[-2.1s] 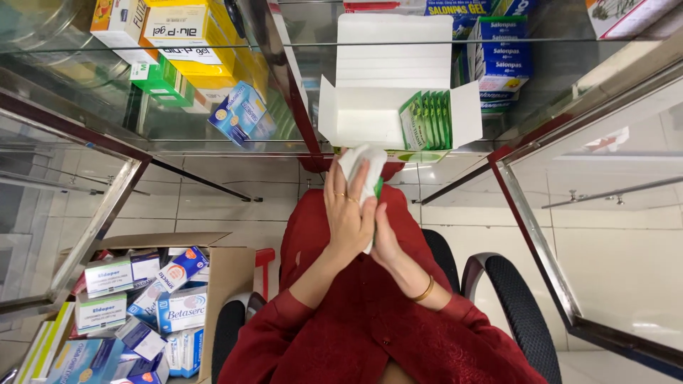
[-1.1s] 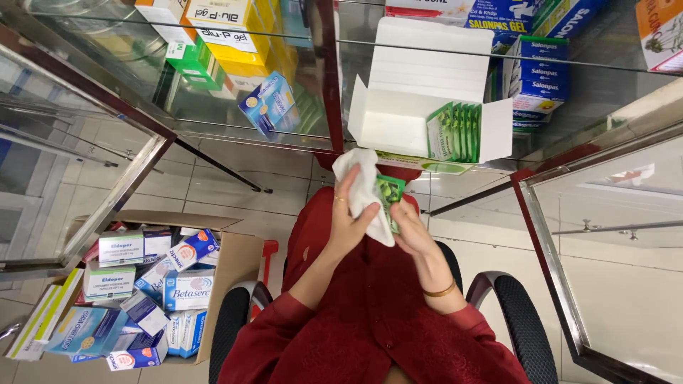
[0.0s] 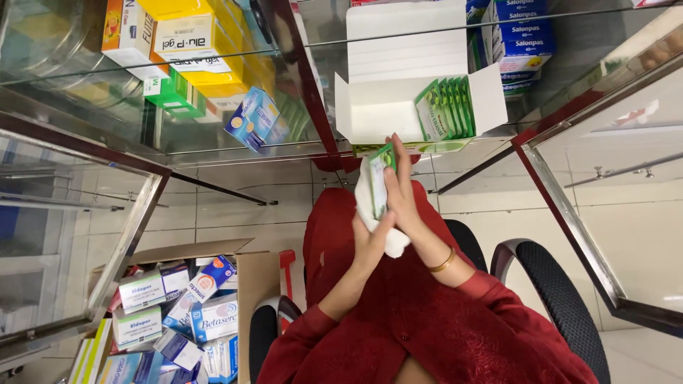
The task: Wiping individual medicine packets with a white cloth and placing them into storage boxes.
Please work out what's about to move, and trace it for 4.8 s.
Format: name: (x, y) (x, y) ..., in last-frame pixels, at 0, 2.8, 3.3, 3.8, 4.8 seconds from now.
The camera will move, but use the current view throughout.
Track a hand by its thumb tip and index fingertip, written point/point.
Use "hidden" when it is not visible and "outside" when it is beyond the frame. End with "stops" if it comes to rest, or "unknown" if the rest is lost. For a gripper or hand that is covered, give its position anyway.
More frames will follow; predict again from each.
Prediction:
white cloth: (376, 213) (165, 38) (159, 57) (346, 236) (389, 206)
green medicine packet: (380, 179) (417, 115) stops
green medicine packet: hidden hidden outside (357, 187) (373, 175)
left hand: (389, 215)/(377, 188) (218, 5)/outside outside (340, 215)/(340, 190) (402, 223)/(386, 192)
right hand: (387, 167)/(396, 136) (401, 144)/(409, 119) (403, 155)/(409, 133) (374, 211)/(378, 158) (398, 198)/(371, 192)

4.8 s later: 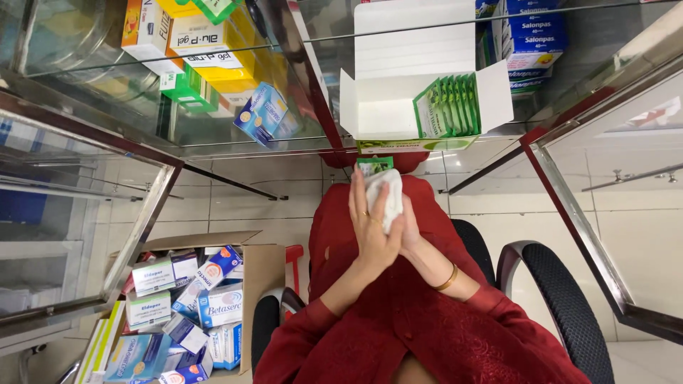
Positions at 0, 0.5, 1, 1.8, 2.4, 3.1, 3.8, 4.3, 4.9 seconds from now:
white cloth: (386, 195) (380, 179) (361, 179) (394, 203) (348, 201) (341, 189) (216, 61) (157, 95) (330, 218)
green medicine packet: (375, 169) (394, 174) (384, 201) (411, 180) (376, 182) (423, 95) (418, 106) stops
green medicine packet: hidden hidden hidden hidden outside outside outside outside (366, 166)
left hand: (399, 214)/(384, 181) (390, 208)/(390, 177) (377, 191)/(362, 159) (403, 217)/(396, 180) (370, 192)/(361, 178) (341, 180)/(337, 170) (233, 52)/outside (220, 40)/(213, 36) (370, 208)/(361, 204)
right hand: (399, 192)/(372, 185) (409, 181)/(377, 171) (394, 194)/(374, 190) (423, 169)/(410, 137) (393, 176)/(390, 170) (431, 85)/(438, 81) (425, 107)/(437, 79) (415, 99)/(426, 73) (369, 175)/(371, 126)

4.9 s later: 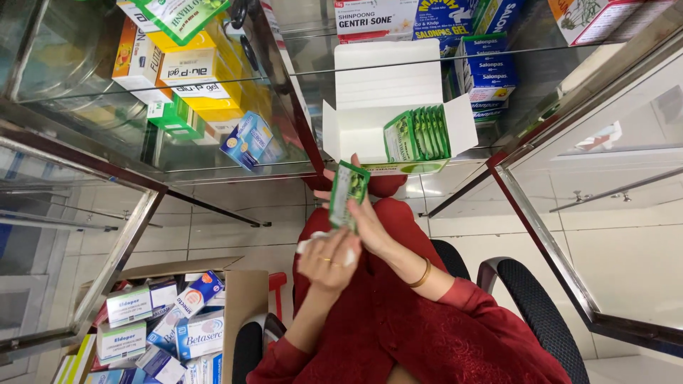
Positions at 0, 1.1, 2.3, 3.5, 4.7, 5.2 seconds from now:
white cloth: (315, 245) (358, 190) (375, 243) (351, 237) (231, 139) hidden
green medicine packet: (348, 195) (367, 212) (376, 200) (361, 184) (391, 132) (390, 130)
left hand: (353, 235)/(344, 231) (362, 197)/(358, 166) (383, 230)/(365, 194) (348, 209)/(347, 206) (216, 117)/(213, 114) unknown
right hand: (351, 203)/(353, 158) (367, 209)/(354, 194) (382, 190)/(384, 150) (376, 186)/(374, 181) (398, 128)/(404, 115) (393, 138)/(407, 108)

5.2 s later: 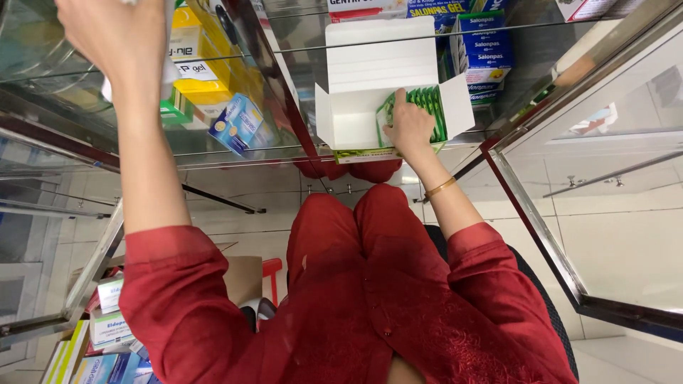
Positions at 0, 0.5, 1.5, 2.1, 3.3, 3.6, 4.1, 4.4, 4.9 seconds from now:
white cloth: hidden hidden (233, 231) (322, 210) (353, 223) (392, 238) (403, 239) (379, 220) (380, 228)
green medicine packet: (384, 121) (392, 132) stops
green medicine packet: hidden hidden (302, 176) (371, 181) (371, 197) (371, 201) (366, 185) (363, 175) (381, 180)
right hand: (387, 128)/(402, 97) (379, 121)/(399, 92) (341, 201)/(347, 156) (401, 168)/(349, 163) (375, 195)/(381, 168) (388, 193)/(382, 160) (383, 180)/(403, 140) (369, 189)/(388, 146) (404, 163)/(394, 174)

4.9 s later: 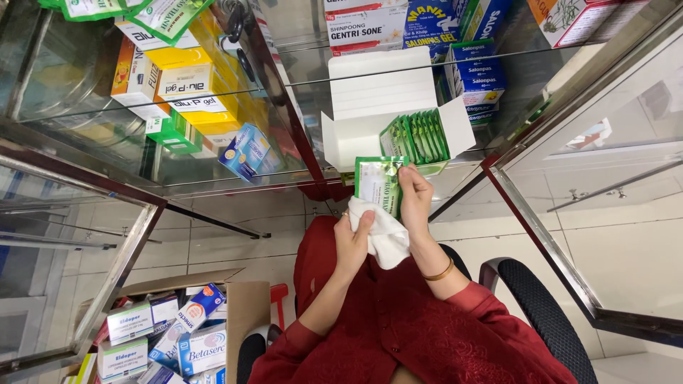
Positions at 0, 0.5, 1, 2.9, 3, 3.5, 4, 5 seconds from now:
white cloth: (382, 235) (361, 226) (338, 222) hidden (178, 112) (225, 181) (300, 231) (379, 215)
green medicine packet: (380, 187) (389, 145) (390, 140) (383, 146) stops
green medicine packet: (169, 15) (169, 15) (169, 15) hidden hidden (166, 125) (376, 193) (379, 190)
left hand: (370, 212)/(372, 210) (351, 208)/(355, 203) (323, 203)/(327, 196) unknown
right hand: (401, 171)/(393, 182) (400, 149)/(400, 145) (396, 136)/(405, 126) (371, 132)/(385, 105) (371, 131)/(385, 107) (341, 184)/(349, 159) (372, 189)/(359, 167) (409, 187)/(368, 172)

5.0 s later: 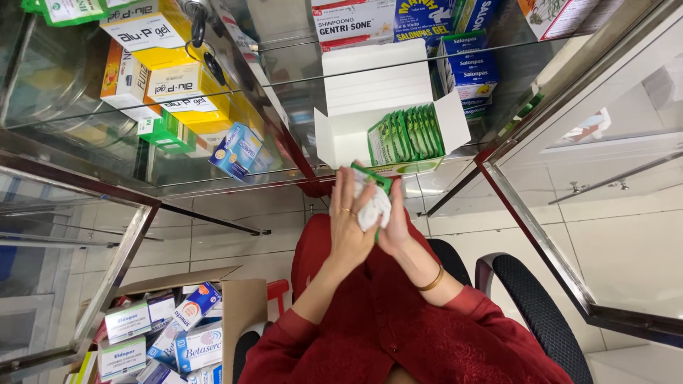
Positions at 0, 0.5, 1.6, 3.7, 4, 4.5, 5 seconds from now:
white cloth: (372, 207) (329, 191) (337, 235) (67, 105) (108, 197) (307, 251) (355, 223)
green medicine packet: (371, 181) (364, 214) (352, 185) (375, 144) stops
green medicine packet: (73, 9) (73, 9) (73, 9) hidden (177, 82) (346, 193) (350, 200)
left hand: (380, 214)/(376, 184) (324, 188)/(324, 164) (339, 202)/(334, 200) (123, 44)/(131, 38) (169, 129)/(146, 104) (318, 230)/(305, 216) (364, 225)/(338, 193)
right hand: (402, 178)/(361, 164) (369, 192)/(362, 188) (361, 191)/(359, 185) (358, 166)/(361, 154) (336, 191)/(332, 182) (367, 188)/(334, 180) (375, 209)/(344, 208)

